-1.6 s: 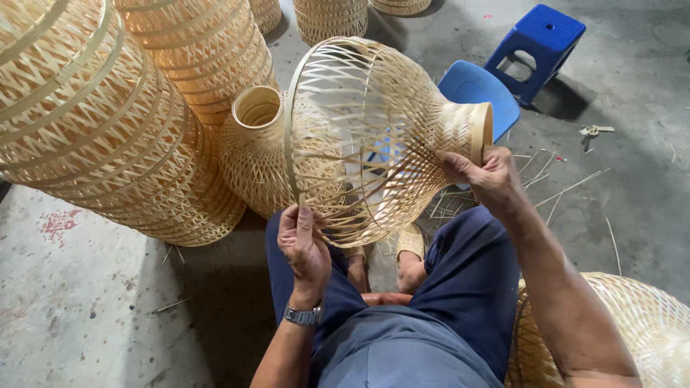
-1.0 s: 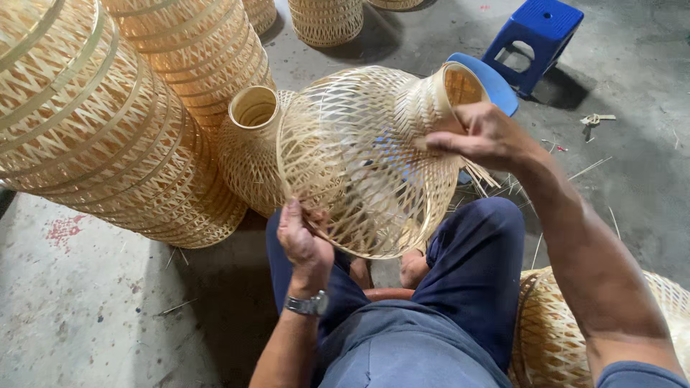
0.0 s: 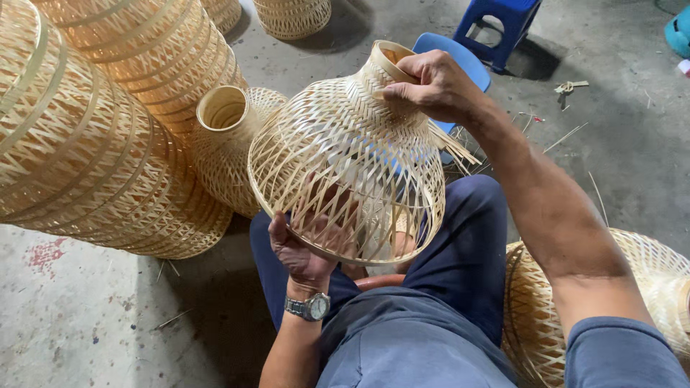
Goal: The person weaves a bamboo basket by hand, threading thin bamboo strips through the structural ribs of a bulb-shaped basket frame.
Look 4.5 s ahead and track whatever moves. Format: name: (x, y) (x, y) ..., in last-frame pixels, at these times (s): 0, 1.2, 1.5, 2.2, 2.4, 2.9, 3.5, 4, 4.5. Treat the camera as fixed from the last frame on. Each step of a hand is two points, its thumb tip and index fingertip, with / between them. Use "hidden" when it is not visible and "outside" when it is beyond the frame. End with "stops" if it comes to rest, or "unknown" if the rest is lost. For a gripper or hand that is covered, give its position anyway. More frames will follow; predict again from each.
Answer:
bell-shaped woven bamboo basket: (351, 160) (342, 157) (338, 162) (329, 167) (322, 174) (312, 178) (306, 178) (322, 139) (352, 122)
left hand: (274, 216)/(314, 179) (264, 222)/(310, 183) (273, 233)/(323, 187) (257, 237)/(323, 194) (241, 259)/(315, 201) (221, 273)/(303, 198) (213, 270)/(299, 194) (216, 225)/(265, 188) (294, 197)/(294, 190)
right hand: (384, 93)/(391, 93) (380, 93)/(388, 93) (381, 92)/(384, 95) (382, 97)/(380, 97) (377, 103)/(388, 112) (371, 105)/(370, 106) (370, 105)/(368, 105) (397, 102)/(396, 92) (373, 79)/(377, 66)

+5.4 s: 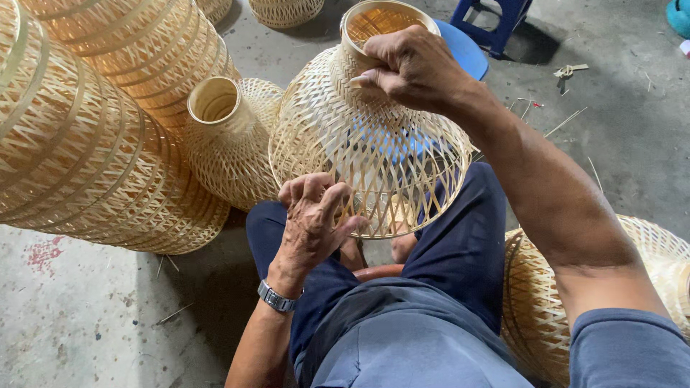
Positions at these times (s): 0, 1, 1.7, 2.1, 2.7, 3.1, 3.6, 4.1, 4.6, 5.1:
bell-shaped woven bamboo basket: (369, 131) (349, 137) (342, 130) (350, 132) (358, 131) (346, 143) (326, 118) (330, 136) (332, 135) (344, 139)
left hand: (362, 226)/(349, 192) (257, 196)/(274, 182) (278, 183)/(286, 178) (288, 197)/(291, 190) (280, 198)/(298, 188) (254, 167)/(265, 159) (258, 190)/(265, 183) (268, 205)/(271, 195) (266, 210)/(273, 200) (271, 222)/(275, 213)
right hand: (362, 79)/(378, 72) (399, 109)/(401, 96) (421, 139)/(422, 142) (422, 156)/(416, 155) (441, 153)/(431, 147) (436, 187)/(430, 182) (388, 153)/(396, 127) (383, 125)/(395, 131) (368, 158)/(376, 150) (446, 145)/(436, 147)

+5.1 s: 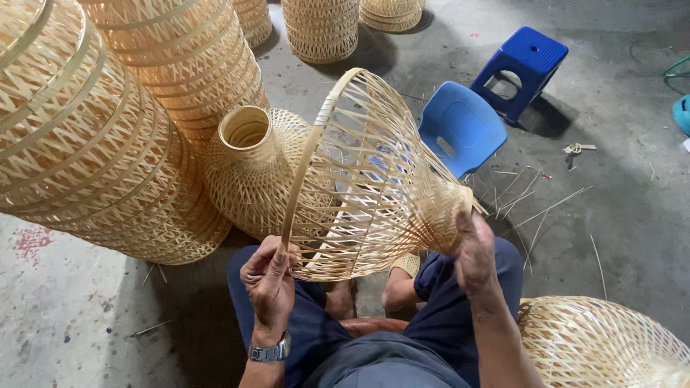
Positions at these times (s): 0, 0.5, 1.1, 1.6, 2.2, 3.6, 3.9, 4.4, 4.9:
bell-shaped woven bamboo basket: (369, 181) (377, 179) (383, 184) (389, 179) (384, 184) (396, 165) (395, 169) (397, 166) (386, 172)
left hand: (283, 252)/(289, 244) (276, 213)/(290, 193) (303, 220)/(306, 206) (306, 196)/(310, 184) (301, 202)/(311, 192) (307, 194)/(312, 180) (311, 196)/(311, 184) (308, 202)/(310, 191) (293, 210)/(302, 196)
right hand: (465, 204)/(453, 202) (452, 223)/(449, 211) (465, 224)/(461, 213) (467, 233)/(464, 226) (460, 240)/(455, 235) (475, 229)/(475, 218) (471, 230)/(471, 216) (475, 231)/(474, 222) (457, 238)/(456, 229)

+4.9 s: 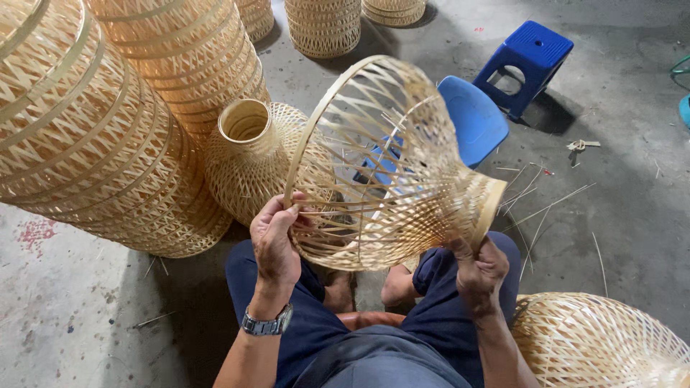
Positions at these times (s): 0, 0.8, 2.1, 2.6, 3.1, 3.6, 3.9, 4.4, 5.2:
bell-shaped woven bamboo basket: (386, 170) (383, 180) (391, 179) (406, 162) (406, 168) (403, 170) (405, 168) (397, 171) (400, 176)
left hand: (292, 208)/(302, 194) (298, 213)/(304, 198) (309, 215)/(305, 196) (304, 216)/(299, 185) (314, 188)/(315, 167) (311, 194)/(312, 174) (309, 196)/(313, 177) (302, 203)/(318, 186) (310, 204)/(325, 182)
right hand: (456, 237)/(456, 227) (457, 235)/(455, 224) (470, 221)/(468, 208) (489, 224)/(488, 215) (483, 234)/(483, 220) (480, 231)/(481, 216) (483, 233)/(483, 220) (474, 234)/(474, 222) (478, 229)/(478, 219)

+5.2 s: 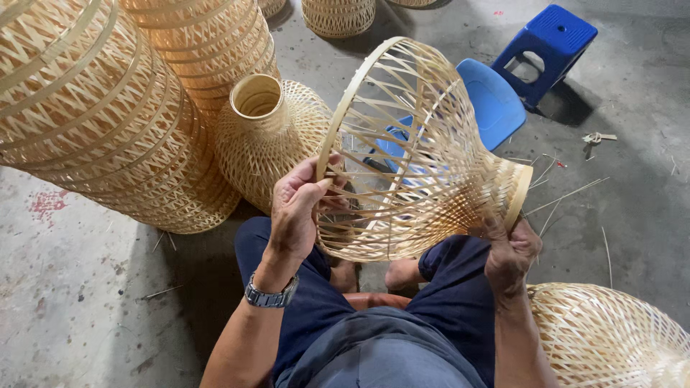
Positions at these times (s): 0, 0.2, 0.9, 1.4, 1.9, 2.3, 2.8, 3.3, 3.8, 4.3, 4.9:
bell-shaped woven bamboo basket: (412, 157) (413, 161) (420, 163) (415, 165) (415, 166) (415, 166) (424, 152) (420, 145) (419, 147) (415, 149) (423, 149)
left hand: (321, 181)/(337, 160) (339, 170)/(346, 155) (370, 205)/(362, 171) (362, 213)/(374, 189) (325, 174)/(320, 151) (327, 183)/(334, 162) (344, 200)/(345, 176) (335, 182)/(335, 153) (332, 184)/(335, 158) (331, 192)/(332, 169) (337, 178)/(337, 150)
right hand: (489, 214)/(489, 205) (489, 216)/(491, 200) (497, 204)/(499, 194) (490, 198)/(493, 198) (499, 196)/(497, 191) (497, 202)/(496, 190) (500, 194)/(491, 183) (500, 201)/(494, 190) (496, 205)/(492, 192) (494, 205)/(488, 194) (506, 202)/(500, 186)

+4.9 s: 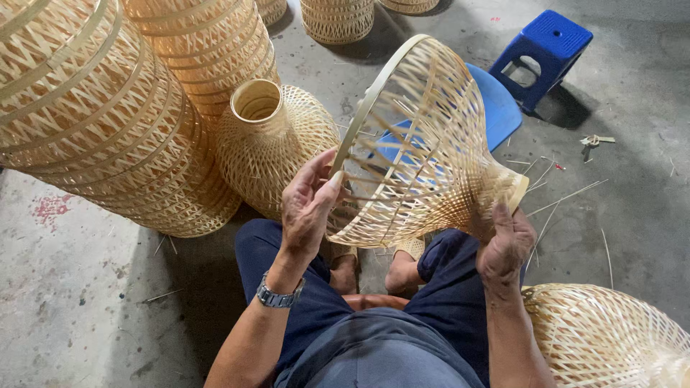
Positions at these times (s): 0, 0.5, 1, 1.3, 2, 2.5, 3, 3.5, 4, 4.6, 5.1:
bell-shaped woven bamboo basket: (420, 151) (416, 155) (418, 158) (415, 162) (421, 158) (420, 161) (415, 165) (413, 168) (416, 166) stops
left hand: (336, 179)/(336, 152) (335, 185)/(344, 167) (333, 185)/(345, 160) (338, 173)/(348, 157) (336, 189)/(343, 174) (341, 169)/(345, 144) (335, 179)/(345, 156) (331, 174)/(345, 149) (351, 173)/(353, 151) (333, 173)/(342, 158) (330, 174)/(338, 158)
right hand: (502, 203)/(497, 188) (497, 208)/(490, 193) (502, 205)/(495, 192) (499, 206)/(495, 190) (496, 209)/(490, 197) (493, 217)/(489, 206) (491, 217)/(485, 210) (493, 210)/(486, 203) (496, 213)/(491, 199) (496, 217)/(488, 209) (494, 216)/(485, 212)

